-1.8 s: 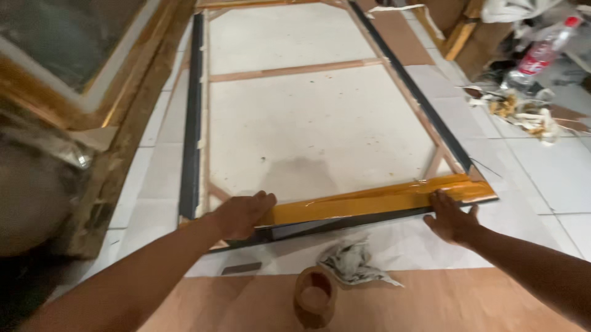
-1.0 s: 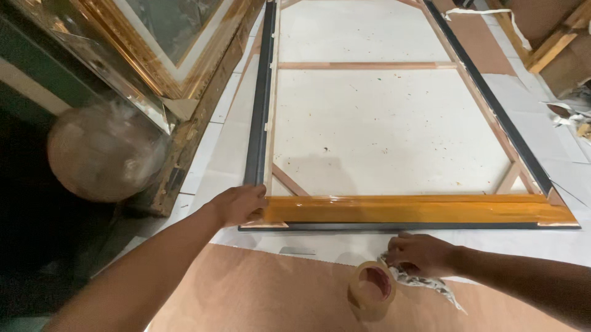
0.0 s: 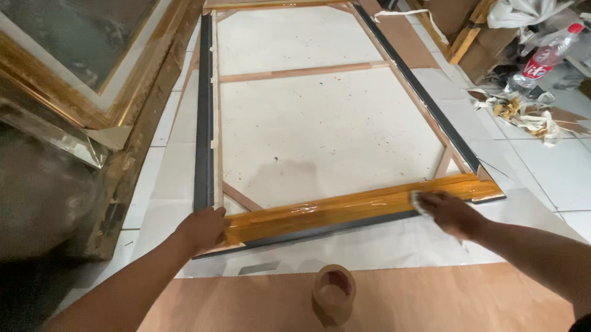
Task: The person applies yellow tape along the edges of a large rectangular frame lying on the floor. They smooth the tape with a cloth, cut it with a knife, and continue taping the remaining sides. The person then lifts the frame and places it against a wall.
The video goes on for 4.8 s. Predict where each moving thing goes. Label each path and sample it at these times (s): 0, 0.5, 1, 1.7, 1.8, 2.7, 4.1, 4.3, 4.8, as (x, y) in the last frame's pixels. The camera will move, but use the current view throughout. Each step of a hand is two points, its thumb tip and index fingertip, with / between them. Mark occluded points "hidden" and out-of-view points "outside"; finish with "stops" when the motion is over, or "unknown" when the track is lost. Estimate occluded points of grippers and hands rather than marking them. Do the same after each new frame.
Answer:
crumpled grey-white cloth: (421, 202) (374, 214) (279, 227) (279, 228) (260, 231) (203, 252) (322, 212) (374, 198) (263, 223)
yellow tape roll: (208, 243) (203, 244) (198, 245) (164, 255) (169, 250) (171, 248) (160, 250) stops
left hand: (223, 238)/(224, 230) (228, 236)/(232, 227) (193, 248)/(211, 232) (176, 256)/(180, 246) (179, 255)/(180, 247) (179, 247)/(185, 238) (262, 262)/(270, 231) (260, 257)/(266, 221) (247, 264)/(241, 226)
right hand: (435, 216)/(417, 207) (389, 232)/(369, 223) (297, 231)/(280, 228) (297, 232)/(280, 227) (276, 243)/(262, 233) (210, 270)/(199, 254) (329, 238)/(316, 210) (376, 228)/(368, 198) (265, 258)/(251, 226)

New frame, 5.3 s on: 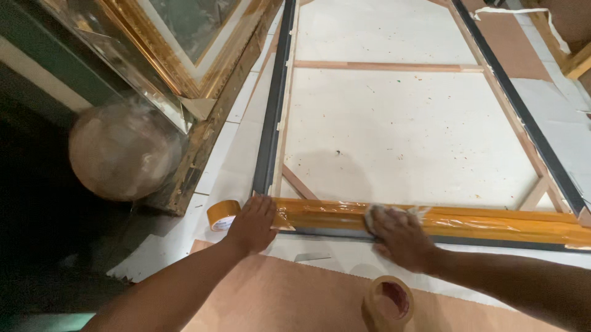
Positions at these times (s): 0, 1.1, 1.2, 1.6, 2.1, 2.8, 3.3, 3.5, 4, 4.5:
crumpled grey-white cloth: (377, 217) (513, 223) (507, 222) (564, 219) (573, 230) outside (399, 229) (367, 247) (372, 233) (372, 233)
flat metal knife blade: (312, 256) (312, 256) (312, 256) (312, 256) (312, 256) (312, 256) (312, 256) (312, 256) (302, 254) (259, 204)
left hand: (279, 231)/(274, 203) (439, 263)/(448, 232) (460, 255)/(463, 221) (458, 254)/(468, 218) (459, 256)/(470, 222) (457, 255)/(468, 224) (372, 241)/(383, 225) (310, 231)/(315, 216) (229, 227)/(242, 197) (221, 221)/(238, 201)
right hand: (376, 248)/(370, 220) (479, 245)/(499, 223) (462, 238)/(482, 219) (511, 229)/(516, 221) (538, 237)/(553, 229) (566, 264)/(583, 236) (392, 250)/(386, 238) (343, 244)/(361, 233) (315, 259)/(311, 248) (257, 206)/(267, 215)

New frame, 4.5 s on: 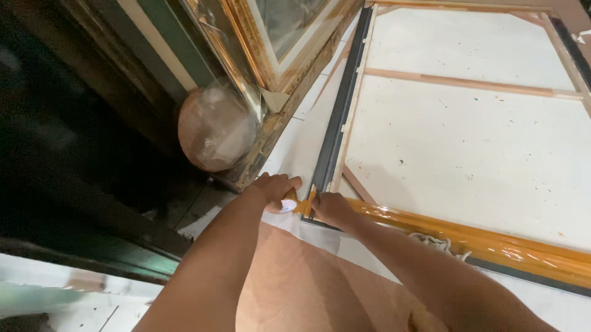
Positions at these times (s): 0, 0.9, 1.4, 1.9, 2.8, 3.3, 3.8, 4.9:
yellow tape roll: (286, 201) (265, 203) (291, 207) (356, 213) (328, 280) stops
flat metal knife blade: (314, 196) (308, 224) (336, 209) (381, 190) (336, 196) hidden hidden (362, 194)
left hand: (277, 206)/(295, 190) (267, 214)/(266, 213) (292, 219)/(289, 216) (365, 239)/(361, 225) (309, 213)/(325, 199) (307, 211)/(321, 198) (304, 208)/(320, 197) (319, 213)/(329, 199)
right hand: (311, 199)/(318, 209) (304, 214)/(313, 228) (337, 194)/(337, 209) (364, 179)/(354, 185) (330, 201)/(335, 210) (323, 200)/(328, 212) (322, 197)/(327, 209) (372, 199)/(368, 195)

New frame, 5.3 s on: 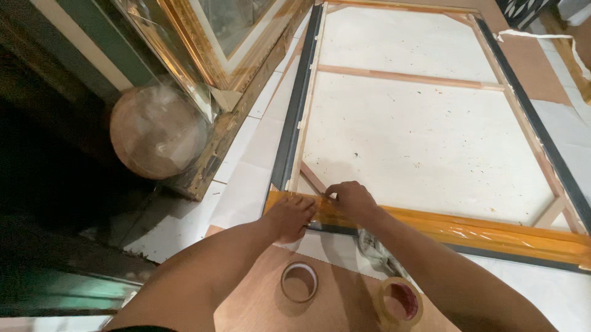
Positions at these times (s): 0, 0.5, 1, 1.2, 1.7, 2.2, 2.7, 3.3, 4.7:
flat metal knife blade: (328, 198) (332, 203) (363, 188) (351, 192) (340, 199) (341, 201) (431, 198) (537, 221) (579, 224)
left hand: (304, 229)/(313, 208) (310, 228)/(315, 202) (304, 214)/(308, 197) (316, 215)/(311, 191) (319, 219)/(332, 202) (317, 222)/(332, 206) (343, 221)/(349, 201) (474, 279)/(459, 231) (486, 281)/(473, 233)
right hand: (332, 198)/(328, 194) (335, 201)/(332, 198) (365, 193)/(366, 187) (355, 196)/(361, 197) (339, 200)/(345, 204) (341, 205)/(345, 208) (432, 205)/(438, 214) (534, 231)/(527, 223) (566, 230)/(565, 226)

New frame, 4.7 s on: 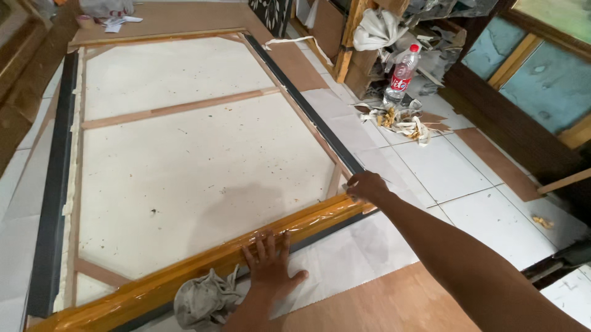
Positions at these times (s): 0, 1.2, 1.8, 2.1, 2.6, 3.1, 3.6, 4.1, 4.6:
crumpled grey-white cloth: (205, 299) (205, 299) (205, 299) (205, 299) (190, 298) (210, 266) (282, 232) (235, 252) (156, 287)
flat metal knife blade: (346, 187) (362, 180) (357, 221) (354, 244) (340, 250) stops
left hand: (308, 273)/(287, 233) (306, 267)/(285, 230) (310, 268)/(289, 230) (263, 291)/(270, 259) (160, 317)/(165, 290) (124, 329)/(138, 297) (201, 301)/(217, 270) (167, 320)/(177, 289) outside/(149, 298)
right hand: (347, 192)/(347, 188) (368, 181)/(360, 178) (371, 189)/(359, 190) (353, 234)/(351, 232) (208, 323)/(200, 290) (221, 277)/(212, 253) (286, 235)/(283, 221) (244, 256)/(236, 237) (171, 297)/(158, 276)

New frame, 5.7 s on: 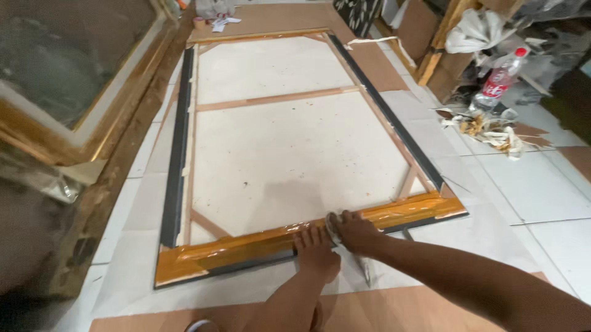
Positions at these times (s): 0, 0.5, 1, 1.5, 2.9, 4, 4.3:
crumpled grey-white cloth: (335, 227) (395, 206) (384, 211) (393, 205) (432, 204) (389, 216) (383, 217)
left hand: (331, 251)/(322, 226) (346, 247)/(327, 213) (351, 251)/(329, 215) (353, 250)/(328, 214) (351, 249)/(328, 214) (325, 267)/(331, 237) (238, 254)/(245, 228)
right hand: (342, 234)/(332, 215) (400, 215)/(389, 194) (390, 226)/(381, 204) (385, 206)/(387, 197) (432, 218)/(436, 200) (386, 236)/(382, 216) (397, 232)/(383, 219)

